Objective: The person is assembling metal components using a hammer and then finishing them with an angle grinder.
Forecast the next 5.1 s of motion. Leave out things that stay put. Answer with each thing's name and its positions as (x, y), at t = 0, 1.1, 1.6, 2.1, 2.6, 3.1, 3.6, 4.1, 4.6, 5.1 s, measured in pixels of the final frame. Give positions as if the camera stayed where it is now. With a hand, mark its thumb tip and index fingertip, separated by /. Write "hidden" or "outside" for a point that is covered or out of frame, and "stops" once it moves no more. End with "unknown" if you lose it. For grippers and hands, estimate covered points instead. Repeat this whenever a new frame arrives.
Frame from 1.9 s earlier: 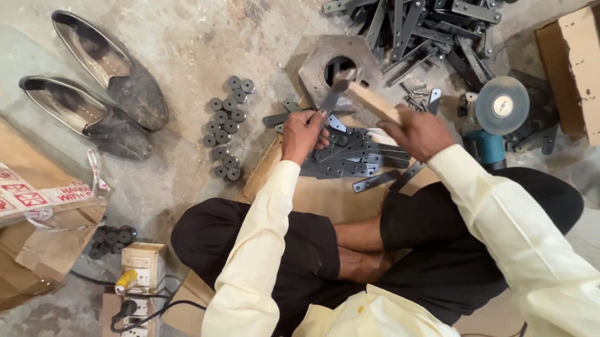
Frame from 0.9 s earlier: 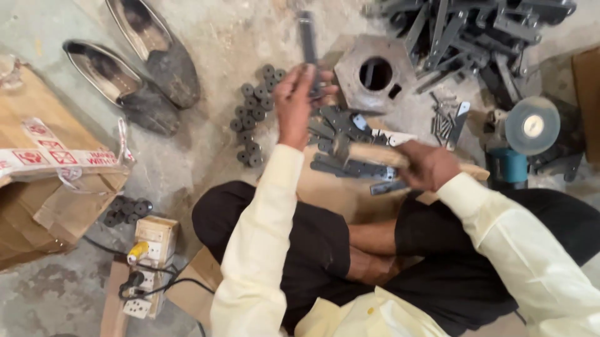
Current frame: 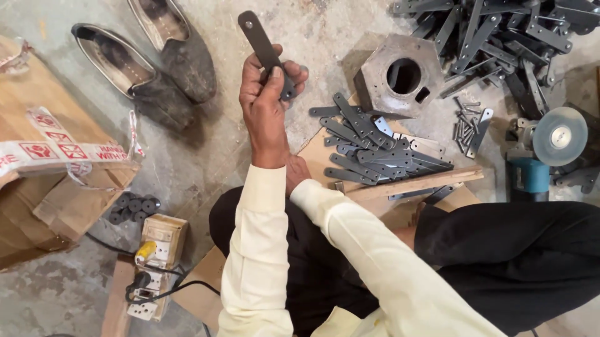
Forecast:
dark metal strip with rivet: (265, 53) (392, 119) (381, 130) (373, 120) (373, 120) (376, 118) (378, 121) stops
round metal spacer: hidden (416, 106) (407, 108) (397, 110) (397, 107) (398, 107) (395, 107) stops
shiny metal strip with holes: hidden hidden hidden hidden hidden (420, 146) (413, 134) (428, 136) (391, 141) (394, 138)
left hand: (277, 67)/(277, 49) (392, 106)/(386, 133) (382, 111)/(392, 138) (373, 121)/(370, 132) (370, 116)/(365, 124) (370, 118)/(368, 129) (375, 124)/(371, 134) stops
right hand: (269, 169)/(272, 161) (426, 116)/(425, 96) (409, 119)/(418, 98) (400, 127)/(413, 115) (373, 144)/(374, 130) (441, 145)/(434, 147) (422, 132)/(425, 126) (438, 140)/(432, 133) (387, 157)/(399, 123) (396, 137)/(395, 133)

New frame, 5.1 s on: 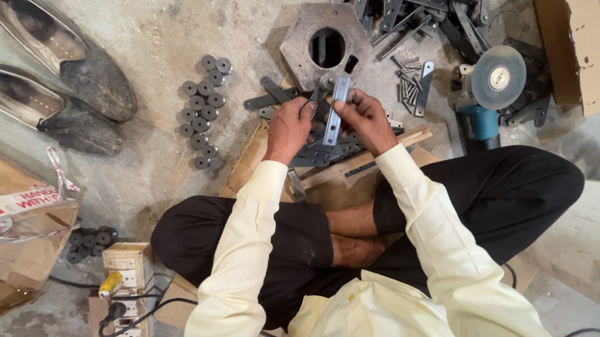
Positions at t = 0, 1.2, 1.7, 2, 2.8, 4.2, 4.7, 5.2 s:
wooden-handled hammer: (352, 163) (352, 163) (352, 163) (353, 161) (390, 90) (360, 168) stops
teal angle grinder: (485, 113) (485, 113) (485, 113) (485, 113) (485, 113) (485, 113) (489, 97) (502, 90)
shiny metal strip with holes: (336, 110) (321, 101) (317, 96) (318, 95) (313, 95) (308, 95) (312, 101) (317, 103)
left hand: (314, 103)/(315, 111) (307, 98)/(309, 97) (314, 105)/(305, 116) (313, 101)/(308, 117) (312, 102)/(304, 113) (305, 104)/(305, 117) (309, 114)/(305, 123) (308, 115)/(307, 124)
right hand: (336, 109)/(336, 104) (325, 88)/(323, 99) (330, 95)/(329, 110) (345, 178)/(334, 159) (374, 101)/(386, 88) (511, 127)/(521, 116) (493, 121)/(476, 124) (513, 87)/(488, 87)

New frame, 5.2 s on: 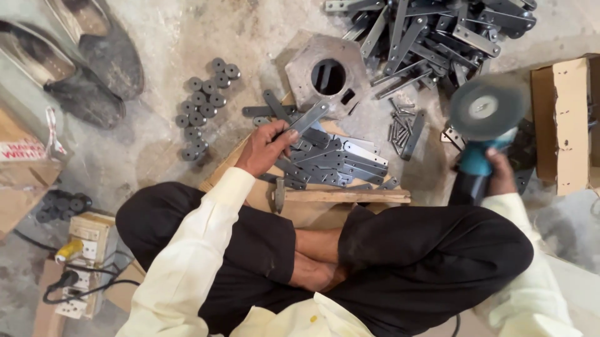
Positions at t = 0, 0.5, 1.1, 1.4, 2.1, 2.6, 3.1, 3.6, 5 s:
teal angle grinder: (478, 150) (527, 72) (397, 105) (390, 115) (368, 123) (375, 116) (372, 123) (378, 121) (378, 125)
left hand: (293, 133)/(291, 141) (295, 126)/(295, 134) (289, 119)/(287, 126) (288, 120)/(286, 126) (289, 120)/(289, 127) stops
right hand: (494, 149)/(473, 143) (546, 64)/(528, 47) (402, 130)/(429, 94) (392, 142)/(426, 117) (375, 149)/(400, 122) (377, 145)/(402, 113) (375, 149)/(399, 123) (378, 150)/(397, 116) (382, 152)/(407, 124)

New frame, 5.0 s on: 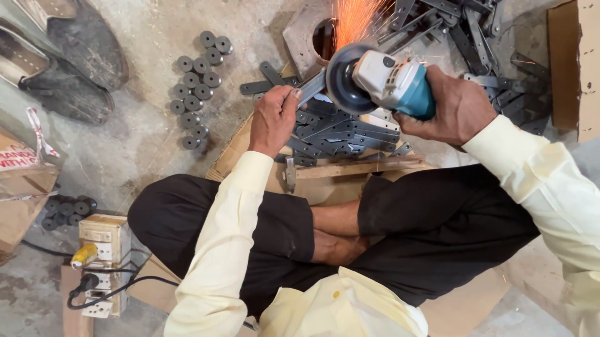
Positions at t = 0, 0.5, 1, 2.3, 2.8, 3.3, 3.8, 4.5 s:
wooden-handled hammer: (349, 168) (349, 168) (349, 168) (349, 168) (349, 157) (384, 108) (384, 75) (387, 85)
teal angle grinder: (403, 87) (415, 73) (539, 104) (489, 127) stops
dark metal strip with rivet: (307, 89) (311, 82) (304, 83) (301, 80) (300, 78) (284, 64) (300, 75) (298, 76)
shiny metal strip with holes: (311, 89) (316, 82) (310, 82) (306, 79) (305, 77) (290, 62) (305, 74) (303, 74)
left hand: (297, 91)/(299, 101) (298, 90)/(301, 100) (292, 89)/(295, 95) (288, 85)/(289, 92) (287, 82)/(292, 91) (269, 71)/(279, 82) (285, 78)/(287, 87) (284, 79)/(288, 89)
right hand: (403, 118)/(429, 84) (413, 104)/(438, 69) (533, 110)/(507, 107) (530, 136)/(530, 138) (337, 158)/(336, 153) (380, 130)/(387, 108) (381, 88)/(389, 81) (385, 95)/(392, 81)

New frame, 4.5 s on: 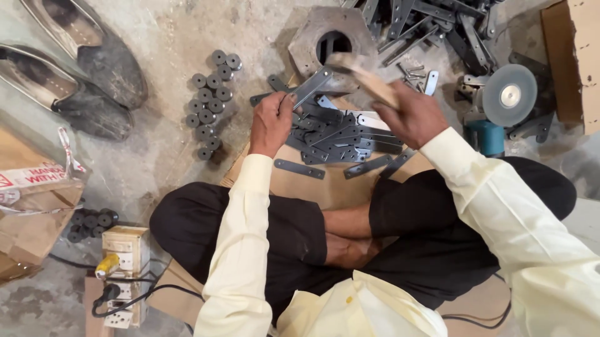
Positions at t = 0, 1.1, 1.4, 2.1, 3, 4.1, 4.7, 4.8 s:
wooden-handled hammer: (386, 95) (376, 101) (384, 104) (388, 105) (401, 84) (378, 103) (367, 167) (368, 170)
dark metal strip with rivet: (304, 92) (305, 97) (306, 99) (306, 95) (310, 92) (301, 94) (298, 75) (311, 73)
round metal spacer: hidden hidden hidden hidden hidden hidden (318, 51) (331, 53)
shiny metal strip with holes: (308, 90) (310, 96) (310, 98) (311, 94) (314, 91) (306, 93) (309, 83) (321, 82)
left hand: (291, 95)/(295, 104) (293, 99)/(292, 108) (295, 102)/(293, 109) (294, 96)/(296, 106) (294, 98)/(293, 106) (292, 97)/(293, 108) (281, 84)/(292, 104) (290, 87)/(300, 109)
right hand: (386, 104)/(391, 91) (379, 113)/(390, 102) (381, 113)/(387, 96) (387, 112)/(392, 98) (390, 102)/(395, 90) (370, 114)/(382, 105) (366, 176)/(359, 154) (358, 173)/(358, 149)

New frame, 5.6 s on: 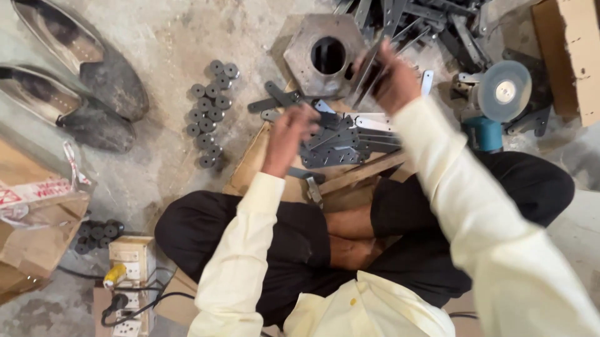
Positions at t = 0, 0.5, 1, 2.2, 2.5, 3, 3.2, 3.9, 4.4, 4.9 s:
wooden-handled hammer: (363, 172) (363, 172) (363, 172) (363, 172) (363, 172) (363, 172) (363, 172) (363, 172) (369, 170) (392, 83)
grey flat metal strip: hidden hidden (308, 118) (315, 109) (323, 113) (320, 104) (319, 103) (319, 103) (320, 95) (318, 97)
small steel rivet pin: hidden hidden hidden hidden (394, 95) (348, 76) (335, 78) (332, 79) (334, 72) (330, 74)
left hand: (308, 111)/(317, 120) (269, 90)/(275, 89) (287, 106)/(285, 106) (300, 116)/(299, 115) (304, 112)/(316, 123) (317, 116)/(322, 120) (315, 114)/(322, 119) (315, 114)/(322, 119) (311, 106)/(317, 114) (311, 107)/(316, 116)
right hand: (393, 39)/(375, 50) (333, 148)/(326, 135) (316, 155)/(311, 148) (397, 104)/(393, 97) (395, 96)/(393, 89) (352, 80)/(353, 71) (342, 76)/(343, 68) (334, 87)/(334, 73) (355, 188)/(349, 179) (386, 105)/(390, 77)

